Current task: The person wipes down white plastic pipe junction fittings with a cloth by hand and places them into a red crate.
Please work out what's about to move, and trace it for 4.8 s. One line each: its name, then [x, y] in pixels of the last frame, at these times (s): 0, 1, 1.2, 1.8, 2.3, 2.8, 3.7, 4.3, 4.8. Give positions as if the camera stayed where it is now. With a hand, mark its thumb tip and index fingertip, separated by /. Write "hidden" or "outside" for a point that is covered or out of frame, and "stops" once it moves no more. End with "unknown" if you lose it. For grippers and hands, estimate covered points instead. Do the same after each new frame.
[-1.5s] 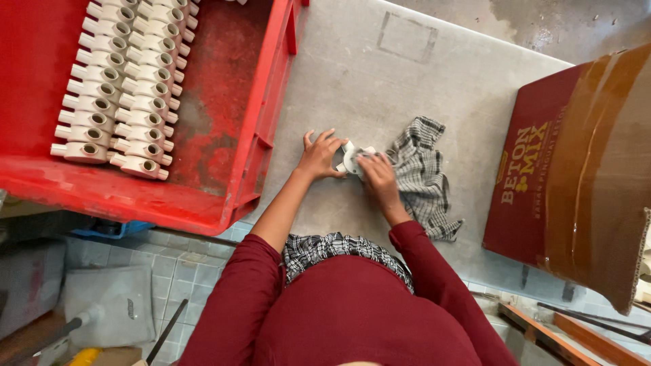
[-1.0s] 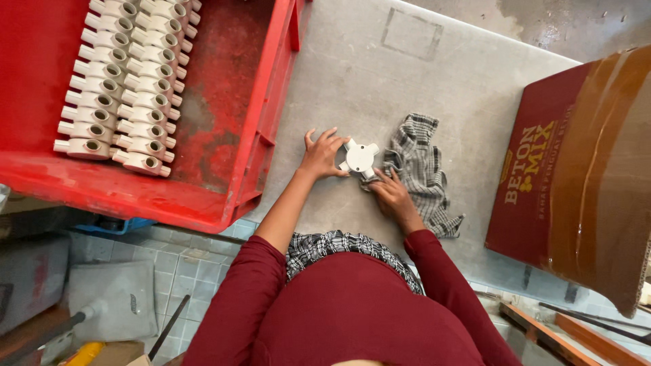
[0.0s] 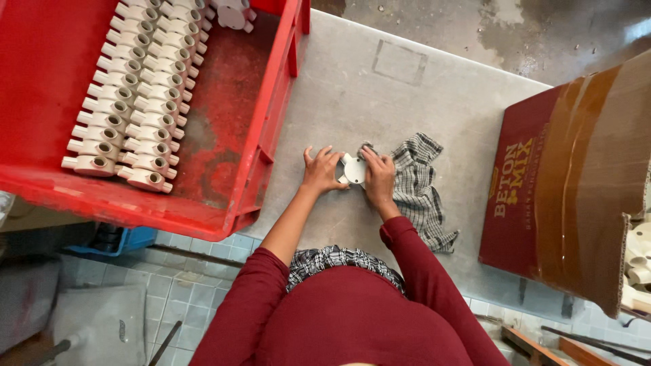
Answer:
black and white checked cloth: [417, 191] [420, 189] [419, 191] [418, 189] [423, 177] [425, 186] [417, 186] [426, 188] [426, 187]
right hand: [369, 163]/[361, 151] [377, 167]/[370, 154] [368, 197]/[361, 187] [360, 183]/[353, 173] [358, 160]/[355, 154] [380, 169]/[378, 163] [372, 190]/[364, 181] [386, 183]/[383, 177] [384, 162]/[381, 153]

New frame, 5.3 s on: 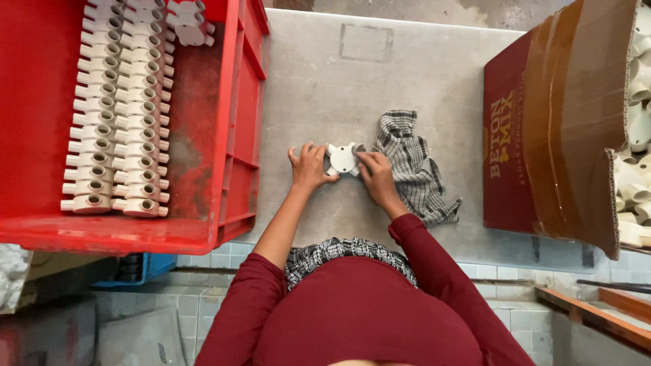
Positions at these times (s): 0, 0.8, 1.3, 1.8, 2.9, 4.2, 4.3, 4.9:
white plastic pipe junction fitting: [343, 159] [360, 148] [335, 163] [337, 163] [342, 160] [336, 164] stops
black and white checked cloth: [412, 168] [432, 169] [430, 168] [405, 165] [403, 163] [397, 166] stops
left hand: [337, 177]/[327, 147] [368, 168]/[360, 125] [334, 188]/[317, 154] [344, 187]/[323, 153] [341, 184]/[324, 159] stops
right hand: [360, 164]/[356, 155] [390, 176]/[386, 163] [389, 171]/[384, 162] [339, 173]/[334, 160] [359, 159]/[350, 153] [333, 161]/[331, 151] [332, 166]/[327, 156] [333, 171]/[329, 161]

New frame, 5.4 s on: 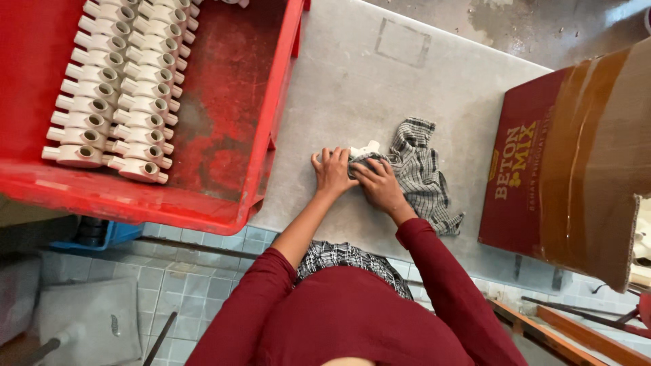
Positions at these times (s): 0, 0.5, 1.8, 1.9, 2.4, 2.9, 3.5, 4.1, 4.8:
white plastic pipe junction fitting: [361, 158] [369, 159] [371, 160] [371, 160] [372, 162] [374, 162] [373, 161] stops
black and white checked cloth: [419, 175] [429, 178] [430, 178] [432, 179] [437, 179] [442, 179] [442, 183] [440, 181] [425, 184]
left hand: [359, 180]/[348, 154] [360, 181]/[350, 153] [362, 182]/[363, 146] [362, 181]/[363, 145] [362, 183]/[365, 148] [364, 183]/[369, 149] [363, 182]/[368, 148] [357, 180]/[362, 146] [356, 179]/[361, 145]
right hand: [358, 180]/[352, 170] [386, 183]/[383, 174] [382, 158]/[380, 151] [382, 163]/[380, 156] [377, 145]/[377, 144] [386, 157]/[384, 151] [386, 177]/[385, 176] [383, 178]/[384, 183] [368, 182]/[368, 183]

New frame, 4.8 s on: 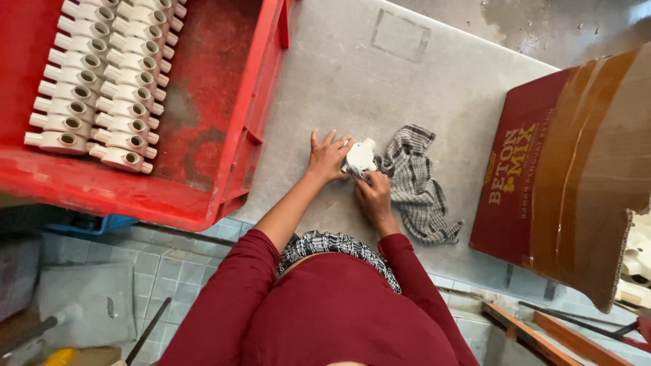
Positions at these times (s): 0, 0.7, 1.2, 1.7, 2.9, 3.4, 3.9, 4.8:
white plastic pipe junction fitting: [360, 157] [357, 156] [359, 157] [360, 157] [360, 154] [359, 147] [359, 146] outside
black and white checked cloth: [415, 184] [416, 183] [419, 183] [419, 186] [420, 189] [432, 178] stops
left hand: [347, 177]/[352, 142] [348, 177]/[350, 141] [349, 178]/[351, 142] [350, 180]/[351, 142] [351, 177]/[352, 139] [344, 138]/[339, 141] [350, 138]/[351, 135] [136, 23]/outside
right hand: [357, 180]/[357, 181] [358, 166]/[358, 160] [369, 157]/[367, 144] [373, 175]/[369, 161] [373, 169]/[381, 157] [379, 144]/[390, 137] [381, 146]/[386, 147] outside

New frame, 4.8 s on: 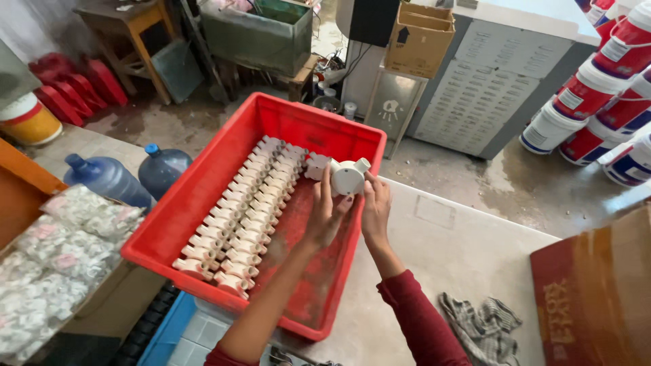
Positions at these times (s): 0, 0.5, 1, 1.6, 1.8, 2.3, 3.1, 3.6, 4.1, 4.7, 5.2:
white plastic pipe junction fitting: [348, 179] [309, 172] [326, 188] [323, 186] [321, 185] [318, 179] [322, 183] stops
left hand: [353, 198]/[327, 164] [281, 152]/[297, 154] [308, 168]/[313, 173] [302, 166]/[308, 175] [302, 168]/[308, 178] [302, 164]/[307, 172] [311, 179]/[310, 187] [392, 163]/[399, 163] [635, 254]/[639, 256] outside outside
right hand: [369, 184]/[366, 171] [321, 171]/[318, 173] [339, 186]/[335, 191] [339, 188]/[337, 190] [337, 186]/[335, 188] [333, 188]/[335, 193] [313, 193]/[318, 197] [397, 178]/[405, 164] outside outside outside

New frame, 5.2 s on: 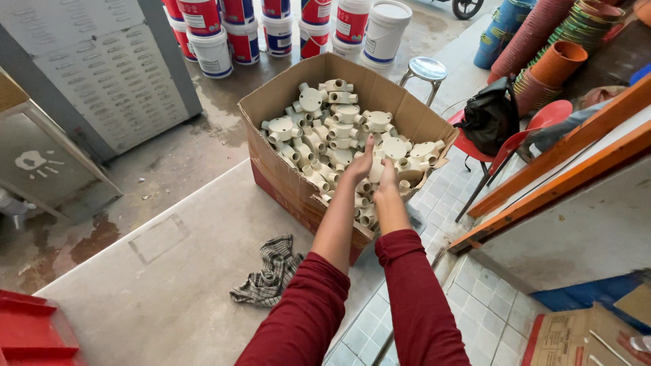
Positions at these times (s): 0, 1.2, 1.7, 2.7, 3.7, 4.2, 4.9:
black and white checked cloth: [270, 273] [270, 273] [270, 273] [289, 287] [267, 301] [264, 301] [277, 290]
white plastic pipe junction fitting: [376, 167] [281, 128] [189, 284] [224, 337] [216, 343] [217, 338] [224, 342]
left hand: [373, 136]/[369, 158] [258, 142]/[262, 116] [163, 299]/[173, 284] [231, 363]/[207, 329] [229, 356]/[202, 334] [229, 356]/[203, 330] [236, 365]/[208, 339]
right hand: [386, 151]/[388, 159] [296, 159]/[305, 132] [208, 296]/[208, 274] [230, 312]/[225, 310] [211, 342]/[198, 339] [212, 358]/[201, 339] [235, 334]/[228, 323]

